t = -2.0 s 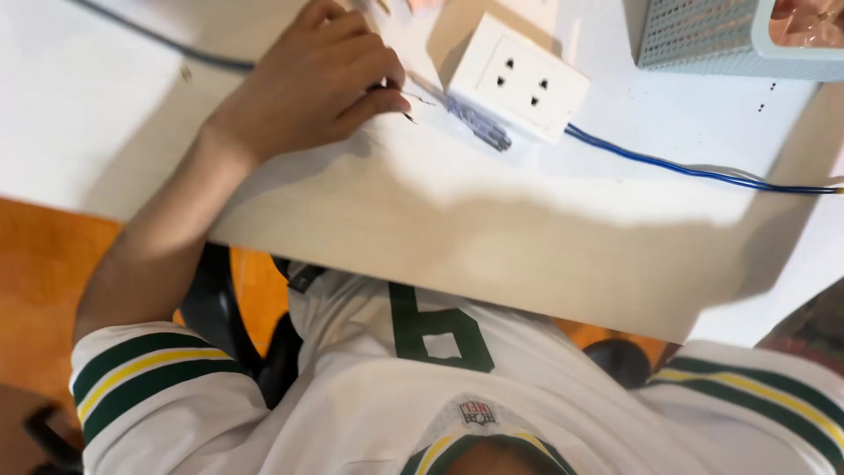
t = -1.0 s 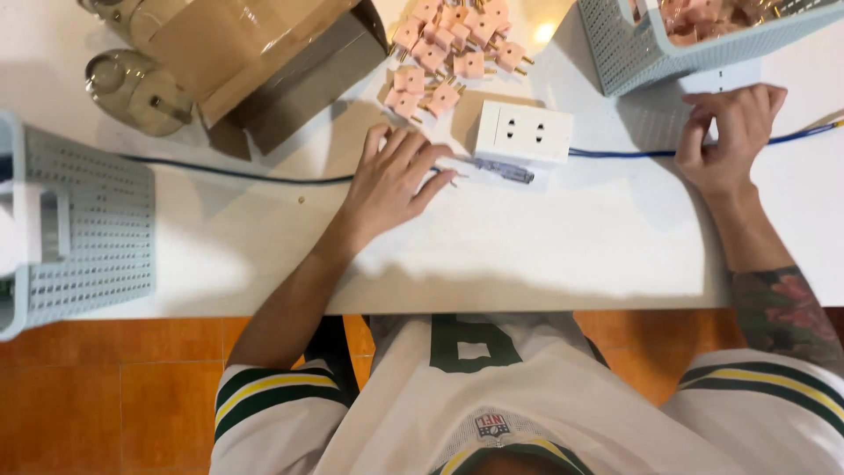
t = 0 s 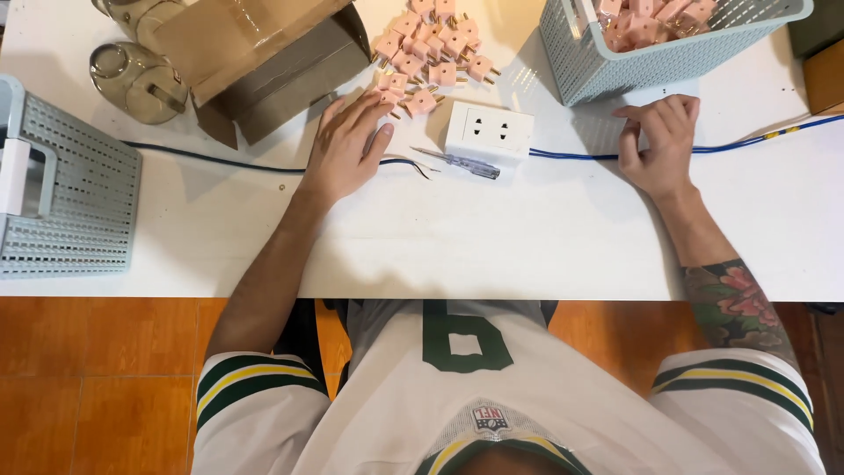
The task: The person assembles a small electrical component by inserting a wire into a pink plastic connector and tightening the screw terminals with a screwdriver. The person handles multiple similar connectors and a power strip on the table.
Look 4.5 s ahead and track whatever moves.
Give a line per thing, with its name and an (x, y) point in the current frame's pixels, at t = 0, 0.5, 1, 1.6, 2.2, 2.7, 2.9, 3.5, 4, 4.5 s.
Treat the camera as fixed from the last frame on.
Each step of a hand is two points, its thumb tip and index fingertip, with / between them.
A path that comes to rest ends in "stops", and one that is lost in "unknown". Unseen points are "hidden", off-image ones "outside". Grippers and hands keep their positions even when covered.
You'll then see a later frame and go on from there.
white socket box with blue cord: (489, 132) (489, 132) (489, 132) (489, 132) (490, 132) (507, 104) (507, 99) (511, 108) stops
dark cable with stripped ends: (274, 169) (274, 169) (283, 167) (278, 159) (278, 150) (278, 147) (276, 147) stops
left hand: (386, 124)/(391, 107) (398, 135)/(397, 126) (422, 165)/(399, 165) (403, 140)/(407, 144) (403, 135)/(405, 136) (407, 132)/(407, 137) (407, 131)/(412, 130) (415, 131)/(402, 128) (415, 142)/(407, 131) (418, 141)/(410, 128)
right hand: (640, 124)/(619, 116) (652, 119)/(628, 108) (624, 127)/(602, 121) (626, 119)/(604, 112) (477, 168)/(484, 117) (502, 125)/(522, 84) (503, 135)/(511, 100) (483, 157)/(492, 146) (491, 162)/(496, 146) (490, 169)/(490, 152)

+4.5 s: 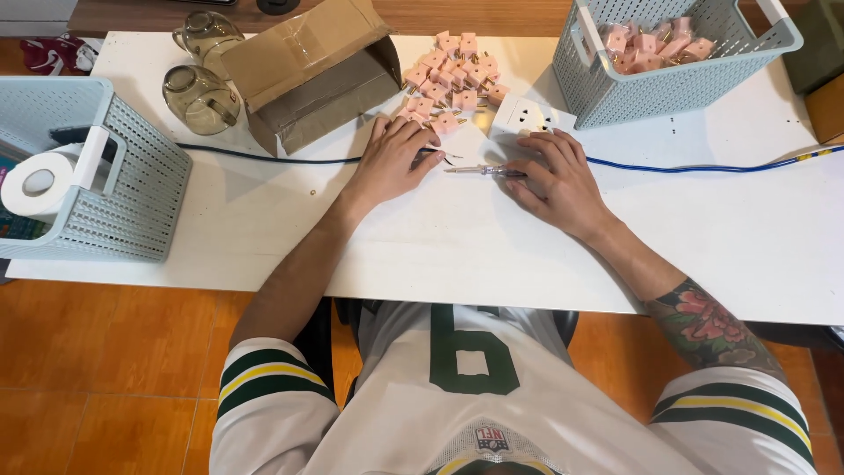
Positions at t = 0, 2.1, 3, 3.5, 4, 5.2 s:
open cardboard box: (311, 75) (296, 116) (310, 84) stops
light blue basket of pink plugs: (666, 59) (666, 59) (642, 83) (640, 94) (628, 88) (628, 88)
left hand: (442, 157)/(435, 147) (387, 109)/(382, 111) (444, 161)/(429, 161) (440, 157)/(428, 164) stops
right hand: (509, 185)/(509, 169) (517, 174)/(513, 167) (626, 102)/(635, 63) (607, 75)/(599, 78) (573, 107)/(563, 90) (541, 141)/(542, 114)

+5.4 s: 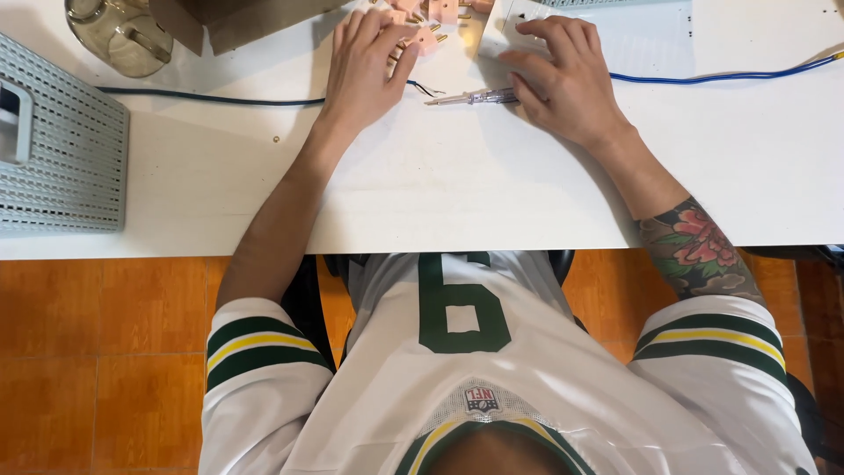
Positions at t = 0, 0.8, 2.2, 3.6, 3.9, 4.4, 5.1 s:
clear-handled tester screwdriver: (477, 98) (535, 54) (556, 63) (528, 53) (520, 68) (499, 85) (485, 74)
pink two-pin plug body: (423, 40) (432, 48) (459, 83) (471, 106) (468, 113) stops
left hand: (412, 45)/(413, 38) (436, 59)/(427, 34) (464, 97)/(460, 67) (469, 106)/(469, 108) (477, 149)/(461, 110) (471, 119)/(465, 98) (474, 128)/(466, 102)
right hand: (516, 71)/(504, 57) (536, 59)/(541, 53) (543, 73)/(557, 37) (539, 58)/(549, 20) (525, 73)/(538, 28) (510, 88)/(513, 41) (495, 75)/(487, 57)

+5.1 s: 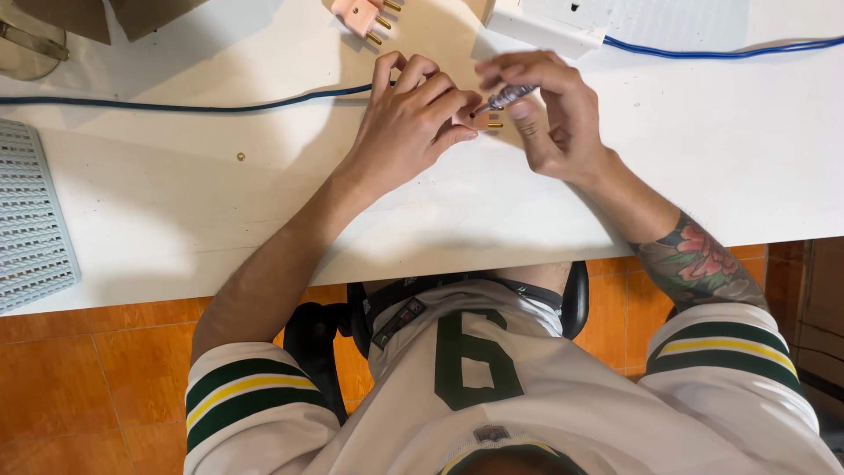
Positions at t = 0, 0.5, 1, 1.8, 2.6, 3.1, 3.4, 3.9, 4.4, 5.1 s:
clear-handled tester screwdriver: (504, 98) (486, 108) (488, 113) (504, 105) (496, 112) (491, 117) (500, 113) (546, 69) (528, 115) (521, 107)
pink two-pin plug body: (473, 117) (472, 116) (472, 120) (472, 114) (473, 116) (473, 117) (475, 114) (466, 102) (446, 76) (456, 104)
left hand: (479, 133)/(470, 104) (475, 134)/(461, 108) (478, 132)/(465, 107) (475, 128)/(466, 97) (471, 128)/(468, 102) (469, 128)/(460, 105) (468, 125)/(457, 109) (461, 90)/(469, 67) (423, 54)/(444, 44) (448, 79)/(455, 62)
right hand: (517, 102)/(508, 78) (504, 89)/(485, 87) (492, 123)/(492, 93) (525, 111)/(497, 82) (517, 116)/(490, 90) (509, 122)/(490, 104) (517, 115)/(497, 94) (507, 74)/(515, 40) (469, 121)/(475, 113) (457, 125)/(460, 76)

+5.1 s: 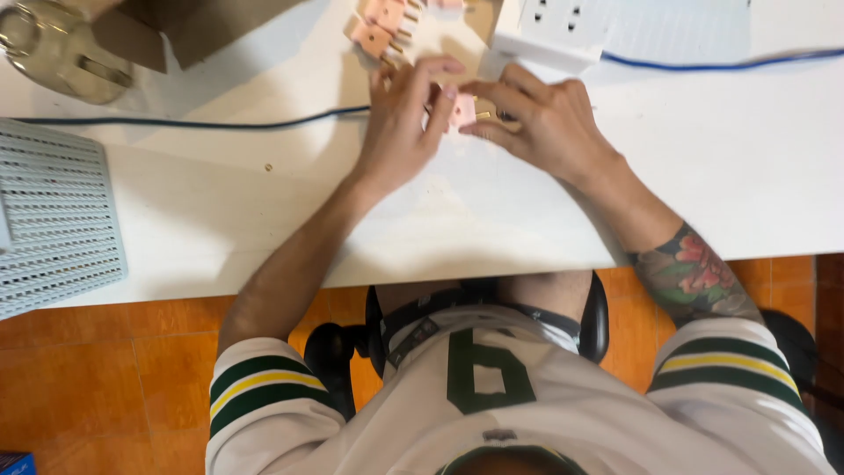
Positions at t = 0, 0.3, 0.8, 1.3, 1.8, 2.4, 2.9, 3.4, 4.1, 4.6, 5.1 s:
clear-handled tester screwdriver: (522, 113) (549, 97) (550, 97) (554, 113) (572, 94) (550, 113) (556, 65) (524, 84) (514, 93) (503, 116) (506, 115)
pink two-pin plug body: (460, 111) (489, 87) (501, 77) (500, 81) (500, 81) (490, 99) (488, 122) (481, 124) stops
pink plug cover: hidden hidden hidden (489, 103) (522, 72) (520, 65) stops
left hand: (452, 89)/(459, 74) (458, 109)/(452, 64) (478, 134)/(480, 79) (478, 119)/(474, 96) (470, 132)/(465, 81) (464, 136)/(455, 82) (496, 133)/(490, 109) (494, 136)/(485, 111) (492, 131)/(473, 114) (484, 137)/(473, 120) (484, 132)/(477, 116)
right hand: (463, 131)/(465, 87) (499, 108)/(512, 67) (504, 99)/(518, 65) (488, 108)/(488, 104) (524, 71)/(540, 84) (491, 118)/(503, 80) (547, 80)/(542, 43) (517, 92)/(527, 65) (498, 110)/(518, 77) (494, 118)/(499, 97) (516, 111)/(498, 93)

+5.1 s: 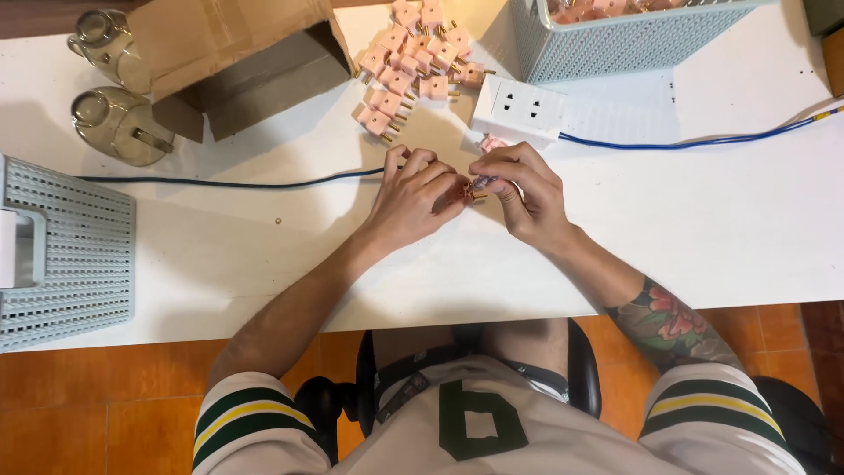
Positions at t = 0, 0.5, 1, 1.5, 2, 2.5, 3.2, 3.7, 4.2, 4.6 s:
clear-handled tester screwdriver: (481, 182) (479, 183) (483, 176) (482, 183) (506, 151) (488, 163) (488, 168) (486, 171) (506, 148) (474, 142)
left hand: (468, 197)/(461, 184) (471, 197)/(461, 182) (466, 198)/(460, 180) (465, 196)/(460, 181) (432, 160)/(434, 149) (463, 209)/(455, 184) (464, 196)/(459, 185) (466, 198)/(460, 187) (459, 205)/(454, 186) (447, 203)/(438, 191)
right hand: (489, 179)/(475, 166) (473, 188)/(470, 164) (490, 172)/(474, 155) (482, 180)/(475, 164) (518, 148)/(523, 116) (493, 163)/(497, 140) (495, 168)/(503, 145) (503, 169)/(490, 148) (512, 148)/(519, 133) (489, 160)/(492, 146)

